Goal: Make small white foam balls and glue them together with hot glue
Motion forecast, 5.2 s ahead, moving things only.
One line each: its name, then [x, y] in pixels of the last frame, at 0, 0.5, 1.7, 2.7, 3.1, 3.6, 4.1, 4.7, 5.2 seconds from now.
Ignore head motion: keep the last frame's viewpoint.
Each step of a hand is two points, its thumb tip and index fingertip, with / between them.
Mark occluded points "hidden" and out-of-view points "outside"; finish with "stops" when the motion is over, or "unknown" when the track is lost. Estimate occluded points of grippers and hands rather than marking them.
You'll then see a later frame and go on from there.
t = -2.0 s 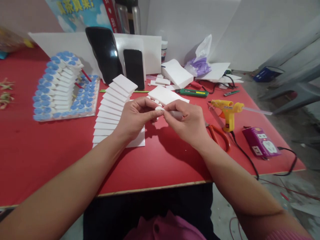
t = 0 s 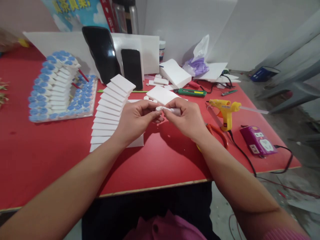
left hand: [169, 113]/[164, 110] [170, 116]/[160, 113] [166, 111]/[164, 109] [165, 113]/[162, 113] [163, 114]/[165, 113] [166, 114]/[161, 113] [163, 111]/[160, 108] stops
right hand: [161, 110]/[165, 114] [160, 113]/[162, 117] [165, 107]/[165, 103] [177, 89]/[171, 102] [163, 112]/[161, 116] [162, 112]/[164, 118] [168, 94]/[159, 110] [163, 108]/[160, 115] [159, 112]/[160, 112]

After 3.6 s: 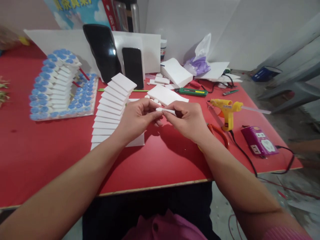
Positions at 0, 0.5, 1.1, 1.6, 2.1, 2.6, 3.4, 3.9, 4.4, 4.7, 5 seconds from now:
left hand: [167, 113]/[162, 112] [164, 110]/[161, 107] [166, 111]/[163, 109] [165, 110]/[161, 109] [169, 114]/[158, 111] [169, 118]/[163, 113] [165, 115]/[166, 114] [169, 111]/[164, 112] [164, 107]/[162, 106] [162, 109]/[164, 106] [164, 111]/[166, 109]
right hand: [163, 111]/[165, 118] [170, 93]/[160, 110] [164, 107]/[161, 114] [160, 111]/[161, 111] [163, 113]/[167, 117] [162, 115]/[166, 120] [162, 111]/[167, 116] [163, 111]/[165, 114] [157, 112]/[159, 112] [164, 98]/[163, 108] [161, 108]/[165, 110]

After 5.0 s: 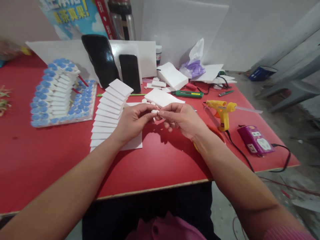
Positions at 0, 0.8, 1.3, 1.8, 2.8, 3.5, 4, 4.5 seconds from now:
left hand: [160, 114]/[162, 112] [164, 116]/[159, 113] [162, 118]/[159, 114] [164, 119]/[156, 116] [161, 115]/[157, 120] [163, 118]/[156, 119] [164, 117]/[155, 119] [161, 112]/[153, 114]
right hand: [156, 112]/[161, 114] [158, 115]/[161, 120] [159, 116]/[161, 121] [161, 123]/[158, 121] [159, 120]/[157, 114] [164, 116]/[162, 113] [160, 117]/[161, 123] [163, 97]/[154, 87]

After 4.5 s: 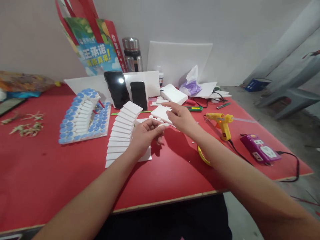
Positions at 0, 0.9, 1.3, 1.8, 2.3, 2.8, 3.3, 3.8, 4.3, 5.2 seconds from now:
left hand: [168, 125]/[161, 128] [165, 124]/[159, 127] [164, 123]/[159, 125] [170, 126]/[163, 124] [170, 129]/[164, 125] [161, 122]/[160, 124] [168, 126]/[165, 133] [169, 128]/[165, 130] stops
right hand: [168, 113]/[160, 106] [153, 111]/[149, 109] [175, 113]/[169, 116] [165, 127]/[168, 128] [168, 126]/[168, 131] [169, 126]/[168, 124] [167, 130]/[163, 127] [170, 124]/[171, 128] [167, 127]/[169, 133] [168, 129]/[170, 136]

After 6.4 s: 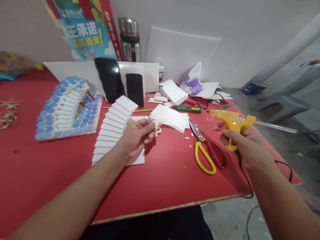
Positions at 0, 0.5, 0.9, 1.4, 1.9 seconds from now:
yellow hot glue gun: [234, 123] [188, 122] [182, 126] stops
left hand: [160, 122]/[156, 129] [156, 119]/[152, 126] [157, 120]/[154, 124] stops
right hand: [220, 130]/[221, 132] [179, 127]/[178, 136] [173, 134]/[177, 142] [171, 136]/[169, 140] [172, 135]/[168, 140]

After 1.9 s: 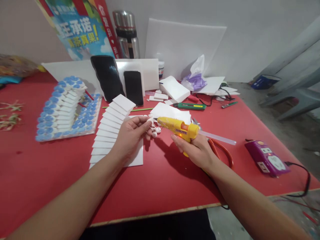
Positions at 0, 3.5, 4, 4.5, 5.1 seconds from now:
small white foam piece: [151, 121] [152, 119] [164, 130] [157, 127] [154, 121]
yellow hot glue gun: [181, 129] [201, 120] [229, 126] stops
left hand: [156, 121]/[154, 123] [156, 120]/[152, 124] [166, 132]/[162, 133] [161, 127]/[159, 128] [157, 124]/[155, 123]
right hand: [171, 136]/[168, 141] [191, 126]/[199, 142] [221, 127]/[225, 137] [229, 143]/[234, 142] [163, 122]/[156, 118]

